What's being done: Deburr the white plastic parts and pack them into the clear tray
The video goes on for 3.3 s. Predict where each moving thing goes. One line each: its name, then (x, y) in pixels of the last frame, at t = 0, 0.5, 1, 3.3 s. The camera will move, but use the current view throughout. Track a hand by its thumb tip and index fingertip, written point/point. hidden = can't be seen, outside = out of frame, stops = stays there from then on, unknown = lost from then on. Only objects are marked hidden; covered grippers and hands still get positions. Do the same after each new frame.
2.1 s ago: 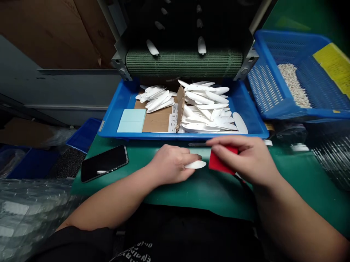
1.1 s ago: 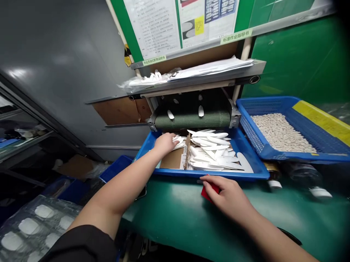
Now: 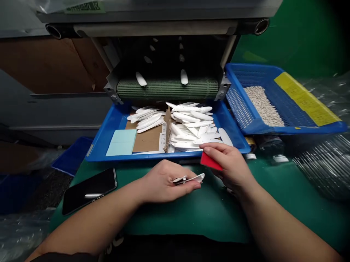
red square scraper card: (211, 160) (209, 162) (207, 171) (215, 162)
bunch of white oval plastic parts: (190, 180) (189, 190) (190, 188) (181, 164)
left hand: (197, 185)/(196, 188) (192, 192)/(198, 185) (183, 183)/(185, 185) (193, 179)/(182, 180)
right hand: (201, 153)/(198, 153) (203, 160)/(200, 158) (204, 167)/(198, 164) (197, 148)/(190, 153)

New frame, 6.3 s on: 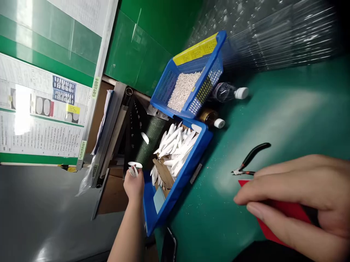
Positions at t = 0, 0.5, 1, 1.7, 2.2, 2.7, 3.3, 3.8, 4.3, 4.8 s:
red square scraper card: hidden hidden hidden (171, 188) (179, 196) (185, 197) (177, 191) (177, 191) (167, 178) (169, 193)
bunch of white oval plastic parts: (134, 168) (135, 167) (116, 192) (169, 221) (176, 228) (183, 226) (130, 202) (155, 173) (154, 196) (172, 220)
left hand: (139, 169)/(136, 168) (142, 169)/(138, 163) (115, 185)/(124, 186) (173, 218)/(169, 215) (175, 218)/(172, 212) (180, 213)/(177, 213) (126, 195)/(133, 193) (159, 174)/(157, 176) (155, 194)/(161, 190) (176, 216)/(174, 214)

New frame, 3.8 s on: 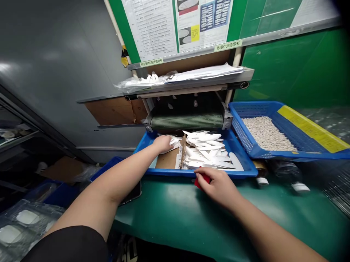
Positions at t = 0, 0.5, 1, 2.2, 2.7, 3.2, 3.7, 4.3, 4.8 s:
red square scraper card: (202, 180) (216, 170) (208, 180) (205, 184) (206, 180) (208, 171) (202, 173) (209, 168) (211, 176)
bunch of white oval plastic parts: (172, 142) (184, 164) (188, 193) (192, 198) (194, 200) (166, 155) (174, 143) (172, 149) (187, 188)
left hand: (174, 146)/(170, 145) (194, 167)/(188, 165) (194, 194)/(198, 193) (193, 194)/(191, 195) (193, 196)/(190, 196) (174, 158)/(175, 151) (173, 147)/(171, 144) (181, 153)/(178, 146) (192, 191)/(196, 190)
right hand: (199, 176)/(195, 176) (210, 161)/(206, 163) (201, 169)/(202, 172) (201, 172)/(199, 170) (203, 177)/(200, 173) (207, 170)/(202, 164) (201, 176)/(193, 170) (206, 165)/(202, 160) (202, 168)/(199, 167)

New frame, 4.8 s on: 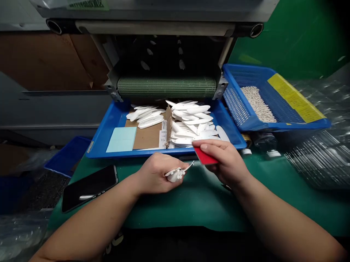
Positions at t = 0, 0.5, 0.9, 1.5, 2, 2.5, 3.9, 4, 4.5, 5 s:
red square scraper card: (206, 156) (206, 160) (202, 157) (206, 150) (197, 150) (196, 146) (208, 144) (209, 152) stops
bunch of white oval plastic parts: (177, 173) (181, 187) (182, 184) (170, 173) (147, 114) (150, 112) (176, 159) (177, 160) (182, 178) (186, 180)
left hand: (184, 175)/(188, 174) (183, 181)/(189, 176) (183, 179)/(188, 176) (177, 172)/(181, 163) (148, 118)/(145, 114) (149, 118)/(145, 118) (188, 159)/(180, 155) (187, 162)/(182, 161) (186, 177)/(197, 173) (188, 181)/(196, 173)
right hand: (196, 148)/(190, 146) (196, 154)/(191, 151) (196, 158)/(190, 154) (202, 147)/(197, 144) (197, 151)/(187, 145) (195, 152)/(185, 145) (204, 142)/(195, 141) (207, 143)/(194, 138) (202, 148)/(193, 147) (203, 151)/(195, 148)

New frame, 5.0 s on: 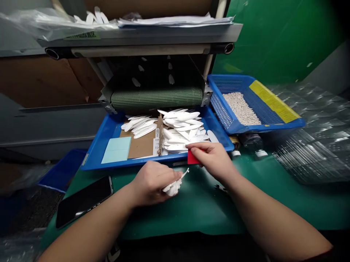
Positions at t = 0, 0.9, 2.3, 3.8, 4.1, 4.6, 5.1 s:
red square scraper card: (194, 156) (199, 172) (190, 156) (180, 166) (194, 161) stops
bunch of white oval plastic parts: (174, 186) (178, 197) (142, 125) (166, 172) (168, 173) (170, 192) (173, 196)
left hand: (177, 187)/(183, 179) (178, 192)/(181, 189) (145, 130)/(139, 127) (175, 175)/(170, 169) (173, 179)/(173, 176) (176, 193)/(179, 186) (177, 195)/(181, 185)
right hand: (188, 157)/(182, 155) (190, 161)/(183, 160) (189, 155)/(182, 152) (174, 163)/(181, 169) (187, 152)/(182, 153) (187, 159)/(181, 158) (189, 161)/(183, 158)

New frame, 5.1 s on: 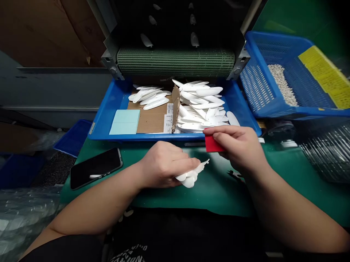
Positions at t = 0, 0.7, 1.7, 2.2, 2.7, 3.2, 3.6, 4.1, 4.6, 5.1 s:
red square scraper card: (215, 142) (209, 147) (203, 144) (199, 146) (197, 145) (196, 144) (196, 144) (198, 142) (208, 151) (214, 139)
bunch of white oval plastic parts: (190, 175) (192, 177) (155, 125) (156, 94) (155, 97) (155, 94) (157, 95) (154, 96) (187, 140) (185, 150)
left hand: (195, 175)/(201, 166) (192, 172)/(197, 169) (171, 126)/(158, 122) (156, 101)/(152, 93) (156, 106)/(152, 100) (155, 103)/(151, 99) (165, 102)/(154, 96) (158, 102)/(152, 98) (203, 147)/(192, 136) (192, 154)/(189, 156)
right hand: (211, 141)/(203, 137) (211, 146)/(201, 144) (205, 145)/(194, 143) (202, 148)/(190, 145) (200, 149)/(188, 144) (199, 149)/(187, 145) (199, 149)/(187, 145) (200, 148)/(188, 145) (203, 137)/(208, 151) (212, 136)/(206, 142)

